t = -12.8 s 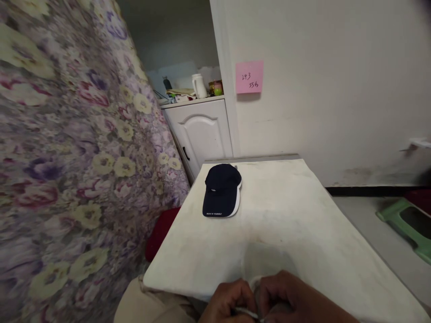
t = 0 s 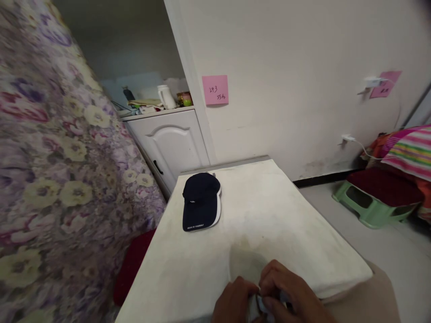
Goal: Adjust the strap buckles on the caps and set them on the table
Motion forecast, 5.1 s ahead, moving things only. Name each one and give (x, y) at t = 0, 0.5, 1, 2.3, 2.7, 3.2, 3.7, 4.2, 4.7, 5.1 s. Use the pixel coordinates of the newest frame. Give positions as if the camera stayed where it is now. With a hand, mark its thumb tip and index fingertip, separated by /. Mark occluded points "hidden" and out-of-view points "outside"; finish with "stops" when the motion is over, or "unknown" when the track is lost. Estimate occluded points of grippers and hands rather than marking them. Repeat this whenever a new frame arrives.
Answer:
light blue baseball cap: (256, 303) (260, 306) (256, 310) (255, 312) (254, 314) stops
right hand: (264, 300)/(271, 307) (264, 304)/(266, 310) (269, 314)/(269, 319) outside/(274, 315) outside/(268, 315) outside/(267, 319) outside/(262, 319) outside/(268, 318) outside/(269, 320) outside/(265, 319)

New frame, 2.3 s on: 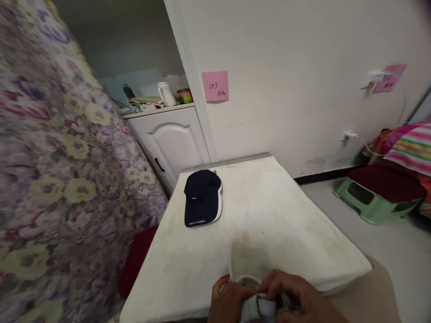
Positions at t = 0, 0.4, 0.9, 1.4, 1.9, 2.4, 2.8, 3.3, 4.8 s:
left hand: outside/(252, 300) (251, 316)/(258, 307) (252, 304)/(253, 316) (258, 301)/(256, 310) (248, 307)/(247, 315) (253, 299)/(257, 315) (258, 293)/(262, 310) (258, 299)/(261, 313) outside/(254, 313)
right hand: outside/(273, 306) (276, 321)/(267, 306) (271, 319)/(266, 310) (268, 322)/(262, 310) (272, 321)/(267, 309) outside/(268, 311) (267, 322)/(265, 310) outside/(270, 316) (257, 318)/(263, 307)

